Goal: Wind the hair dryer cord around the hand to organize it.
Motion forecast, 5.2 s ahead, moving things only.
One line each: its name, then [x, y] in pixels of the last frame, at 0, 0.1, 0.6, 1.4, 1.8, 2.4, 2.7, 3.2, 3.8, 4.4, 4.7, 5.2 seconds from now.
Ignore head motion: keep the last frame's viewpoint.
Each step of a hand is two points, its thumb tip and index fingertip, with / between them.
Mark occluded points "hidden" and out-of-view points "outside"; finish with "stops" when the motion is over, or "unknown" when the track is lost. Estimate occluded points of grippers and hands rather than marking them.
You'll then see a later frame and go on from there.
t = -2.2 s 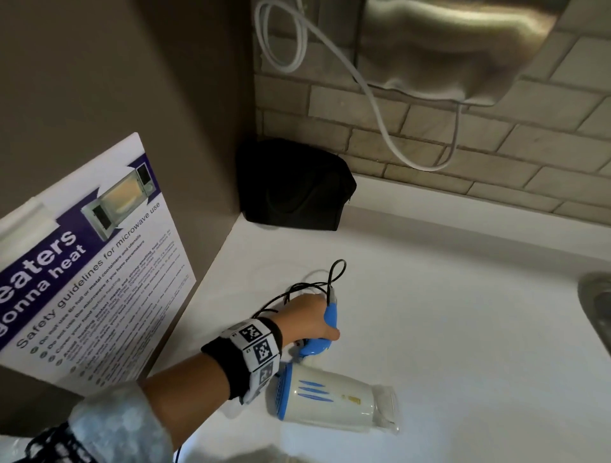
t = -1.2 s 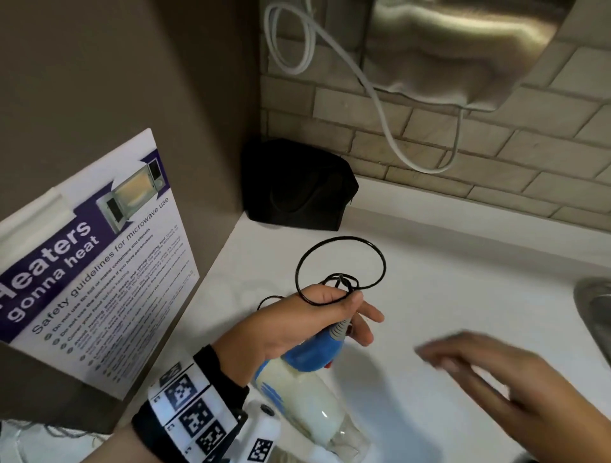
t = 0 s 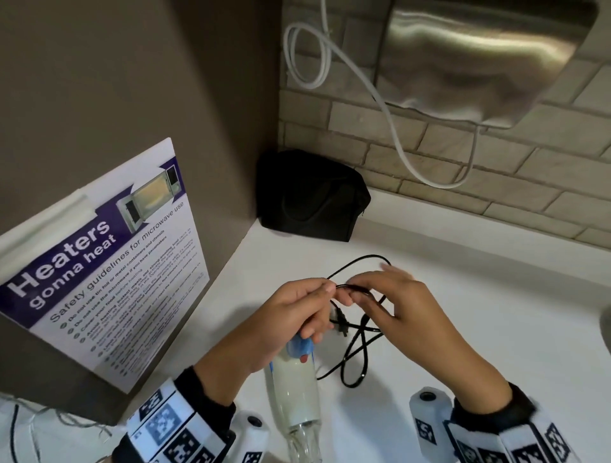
white and blue hair dryer: [296, 382] [297, 381] [283, 361] [268, 345] [297, 354] [308, 374] stops
black hair dryer power cord: [358, 325] [359, 329] [346, 328] [337, 297] [355, 281] [332, 304] [333, 312] [324, 292] [315, 289] [317, 307] [298, 279] [301, 287]
left hand: [331, 284]/[346, 310] [330, 282]/[338, 308] [296, 268]/[292, 308] [233, 261]/[208, 293] [239, 272]/[222, 298] [287, 298]/[294, 309] [300, 302]/[320, 309] [258, 285]/[268, 292] [254, 251]/[263, 280] [269, 271]/[281, 295] [214, 269]/[209, 270] [203, 277]/[208, 289]
right hand: [354, 291]/[343, 294] [343, 291]/[336, 300] [343, 287]/[334, 303] [364, 300]/[378, 324] [372, 273]/[377, 291] [331, 289]/[344, 308] [321, 290]/[334, 320] [326, 291]/[341, 319] [349, 300]/[337, 288] [295, 268]/[281, 277] [322, 284]/[322, 309] [372, 289]/[367, 305]

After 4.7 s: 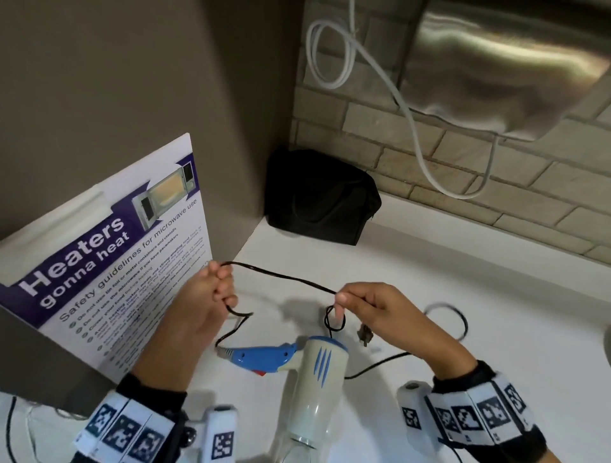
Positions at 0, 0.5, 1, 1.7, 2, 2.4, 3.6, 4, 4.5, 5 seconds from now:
black hair dryer power cord: [310, 284] [311, 291] [327, 294] [318, 272] [303, 274] [296, 281] [322, 310] [303, 284] [298, 286] [333, 304]
left hand: [223, 269]/[220, 271] [210, 276]/[216, 289] [241, 299]/[244, 296] [273, 290]/[286, 290] [242, 288]/[238, 271] [227, 297]/[216, 277] [300, 314]/[321, 314] [246, 289]/[259, 293] [232, 291]/[243, 297] [317, 313]/[337, 313]
right hand: [336, 292]/[335, 317] [383, 297]/[377, 313] [380, 291]/[379, 311] [355, 286]/[359, 311] [356, 289]/[358, 310] [359, 296]/[364, 314] [350, 321]/[342, 324] [364, 309]/[354, 310] [368, 309]/[365, 317] [360, 331]/[347, 326]

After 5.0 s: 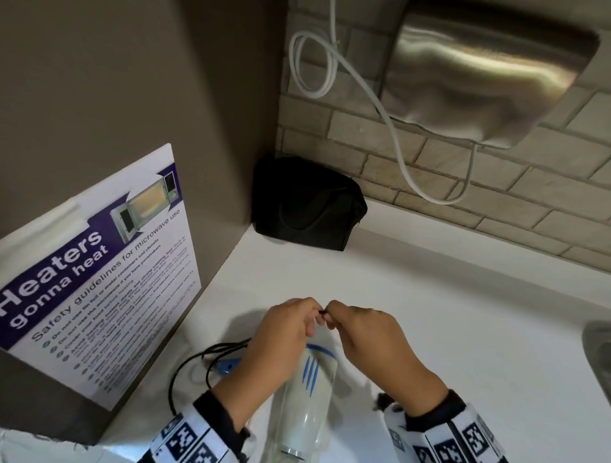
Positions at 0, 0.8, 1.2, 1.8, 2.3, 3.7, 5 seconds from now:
black hair dryer power cord: [320, 312] [308, 310] [306, 302] [317, 304] [320, 306] [312, 302] [312, 301]
left hand: [304, 321]/[325, 320] [270, 301]/[285, 312] [256, 291]/[270, 302] [327, 306]/[328, 308] [314, 300]/[323, 308] [299, 297]/[318, 286] [298, 292]/[307, 301]
right hand: [348, 338]/[334, 334] [341, 314]/[343, 302] [349, 318]/[348, 309] [326, 324]/[335, 316] [338, 305]/[327, 300] [328, 311]/[322, 317] [340, 308]/[343, 300]

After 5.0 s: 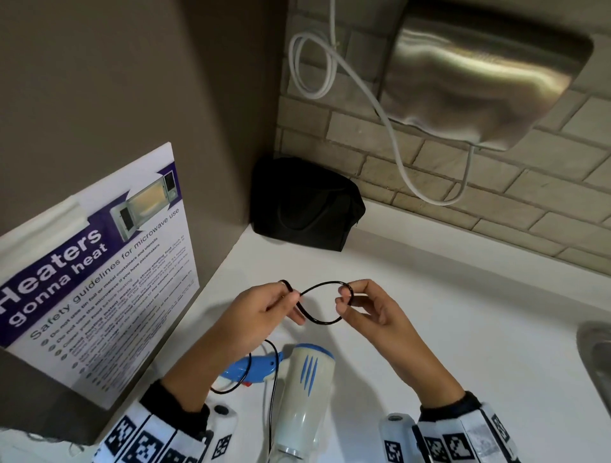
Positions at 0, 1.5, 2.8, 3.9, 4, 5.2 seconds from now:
black hair dryer power cord: [310, 301] [289, 309] [305, 281] [278, 292] [271, 297] [252, 316]
left hand: [296, 291]/[306, 301] [276, 292]/[287, 287] [226, 287]/[254, 292] [251, 303]/[259, 291] [233, 319]/[242, 311] [229, 262]/[240, 270]
right hand: [338, 307]/[342, 299] [313, 308]/[297, 313] [410, 312]/[391, 318] [400, 332]/[406, 322] [389, 329]/[395, 316] [253, 365]/[246, 362]

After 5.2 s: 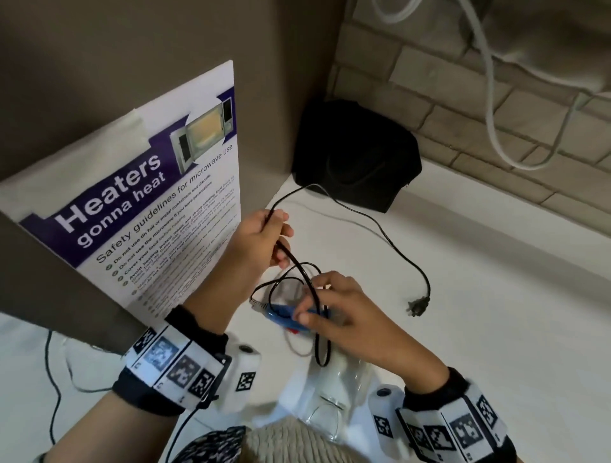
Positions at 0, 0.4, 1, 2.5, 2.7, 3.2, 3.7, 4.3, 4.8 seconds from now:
white and blue hair dryer: [334, 368] [340, 350] [358, 351] [331, 331] [316, 314] [307, 307] [314, 297] [330, 325] [344, 316]
black hair dryer power cord: [301, 267] [333, 280] [323, 274] [407, 210] [376, 229] [360, 273] [360, 209] [370, 238] [350, 230]
left hand: [279, 210]/[290, 219] [279, 290]/[282, 269] [303, 264]/[305, 265] [341, 231]/[350, 111] [316, 175]/[331, 121] [304, 150]/[300, 138] [325, 151]/[329, 136] [402, 210]/[442, 226] [343, 181]/[321, 118]
right hand: [299, 315]/[292, 311] [366, 247]/[361, 240] [410, 274]/[389, 221] [471, 220]/[449, 216] [422, 264]/[402, 260] [380, 309]/[359, 297] [414, 206]/[398, 204] [367, 190]/[364, 187] [377, 270]/[365, 277]

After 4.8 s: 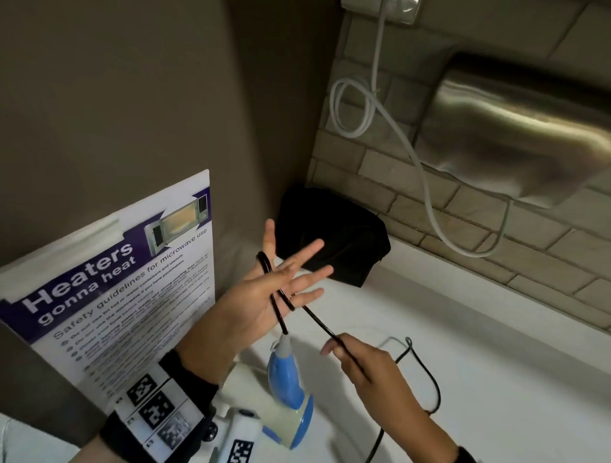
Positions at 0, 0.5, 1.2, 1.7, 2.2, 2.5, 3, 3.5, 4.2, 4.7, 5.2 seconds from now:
white and blue hair dryer: [275, 403] [284, 408] [287, 428] [287, 422] [289, 417] [281, 406] [282, 410] [281, 425] [282, 406] [284, 399] [287, 417]
black hair dryer power cord: [305, 310] [303, 321] [308, 364] [317, 346] [308, 326] [278, 305] [287, 312] [308, 335] [281, 300] [288, 296] [312, 338]
left hand: [298, 265]/[281, 212] [312, 279]/[303, 229] [350, 311]/[388, 349] [354, 313]/[390, 311] [339, 307]/[345, 241] [295, 282]/[268, 212] [308, 282]/[289, 233] [342, 335]/[370, 341] [299, 282]/[295, 232] [312, 277]/[314, 239] [339, 322]/[371, 335]
right hand: [334, 350]/[321, 358] [370, 350]/[357, 349] [323, 300]/[321, 317] unknown

